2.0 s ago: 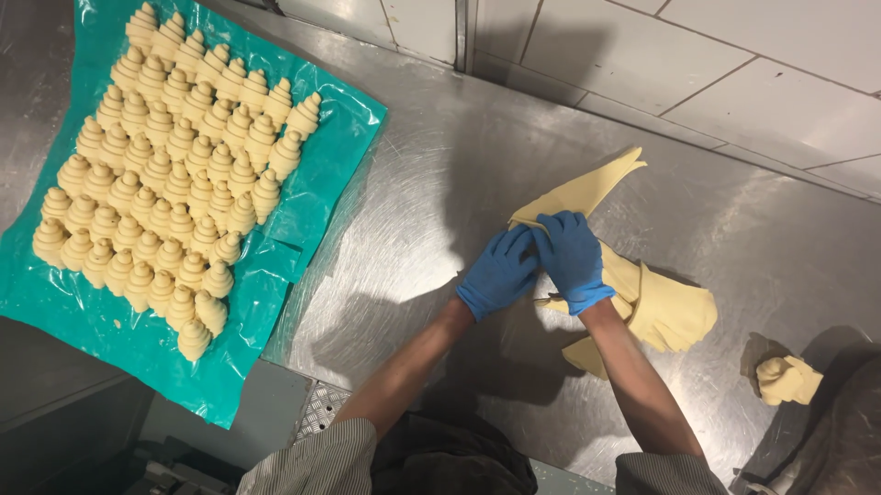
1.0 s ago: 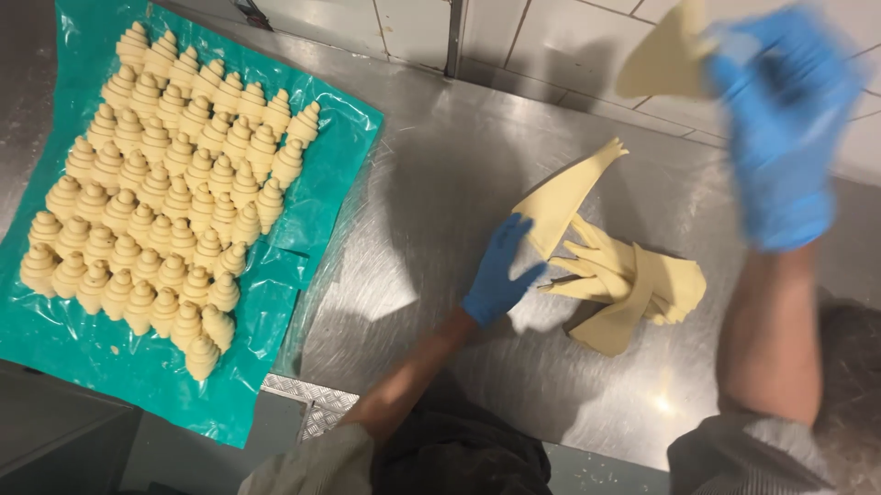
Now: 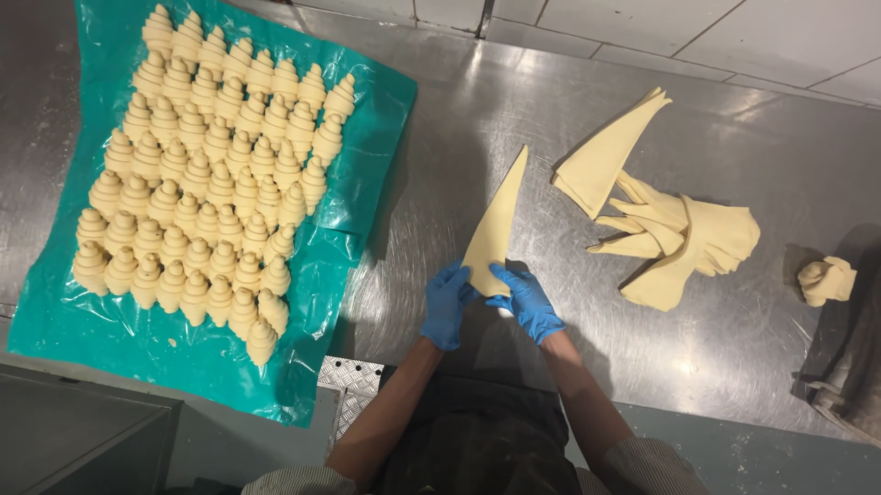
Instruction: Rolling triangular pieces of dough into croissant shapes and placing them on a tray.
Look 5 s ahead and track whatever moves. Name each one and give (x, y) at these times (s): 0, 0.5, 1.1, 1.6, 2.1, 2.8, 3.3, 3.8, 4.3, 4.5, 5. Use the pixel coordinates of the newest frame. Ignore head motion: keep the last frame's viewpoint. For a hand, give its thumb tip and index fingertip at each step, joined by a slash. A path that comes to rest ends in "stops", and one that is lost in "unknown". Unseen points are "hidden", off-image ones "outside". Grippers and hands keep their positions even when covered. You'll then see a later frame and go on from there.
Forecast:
left hand: (465, 270)/(470, 262) (452, 285)/(457, 281) (455, 295)/(454, 285) (454, 318)/(449, 294) (485, 357)/(477, 296) (489, 350)/(479, 285) (492, 318)/(485, 262) (472, 281)/(484, 267) (478, 274)/(484, 250) (479, 266)/(485, 242) (490, 248)/(509, 222)
right hand: (495, 265)/(487, 270) (494, 272)/(491, 267) (490, 286)/(490, 280) (502, 308)/(521, 305) (470, 333)/(486, 298) (472, 320)/(485, 285) (474, 300)/(492, 262) (490, 283)/(491, 265) (488, 271)/(491, 251) (486, 266)/(494, 246) (496, 252)/(509, 223)

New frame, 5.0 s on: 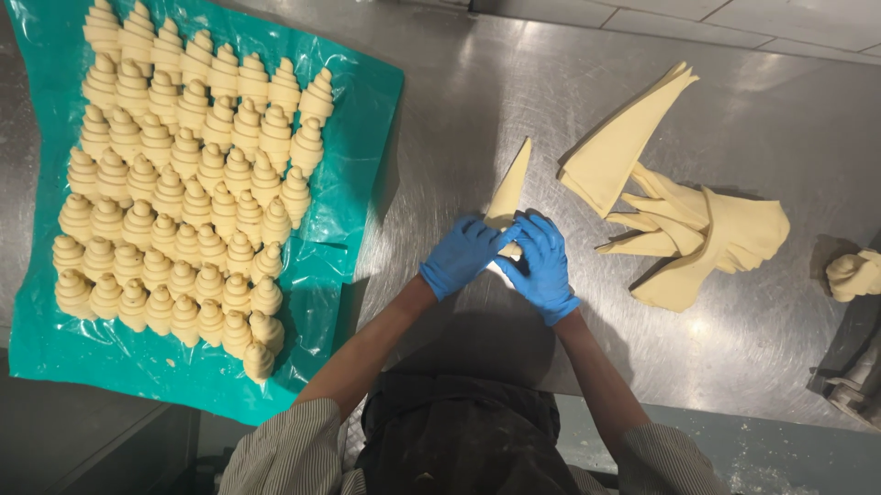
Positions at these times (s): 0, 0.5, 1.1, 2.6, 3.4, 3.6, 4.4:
triangular piece of croissant dough: (504, 227) (511, 222) (541, 279) (620, 308) (628, 307) (632, 309) (297, 359)
left hand: (491, 252)/(511, 226) (494, 218)/(501, 201) (523, 275)/(534, 259) (598, 309)/(599, 278) (617, 312)/(614, 281) (614, 313)/(613, 286) (316, 370)/(287, 340)
right hand: (497, 260)/(510, 232) (522, 232)/(515, 181) (551, 299)/(546, 247) (641, 311)/(641, 257) (639, 311)/(643, 260) (645, 309)/(648, 260) (528, 306)/(512, 281)

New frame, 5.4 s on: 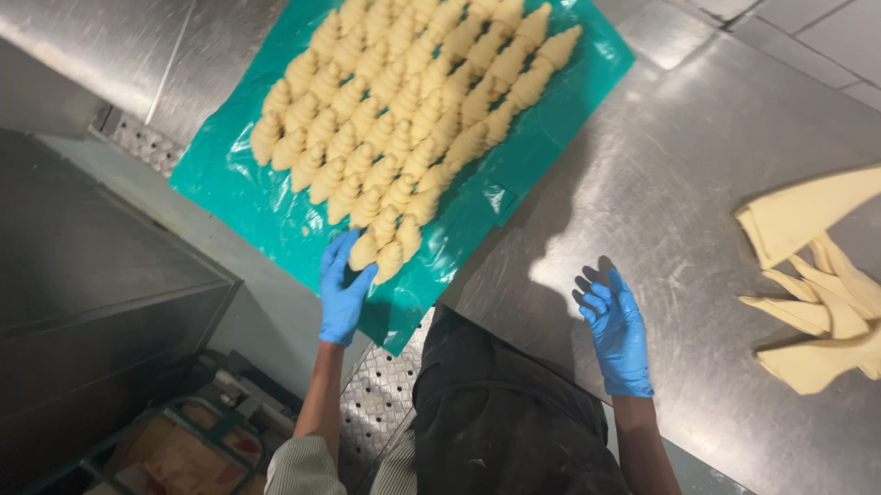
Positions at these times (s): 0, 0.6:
left hand: (376, 269)/(357, 233) (338, 253)/(311, 227)
right hand: (625, 289)/(606, 263) (742, 236)/(796, 212)

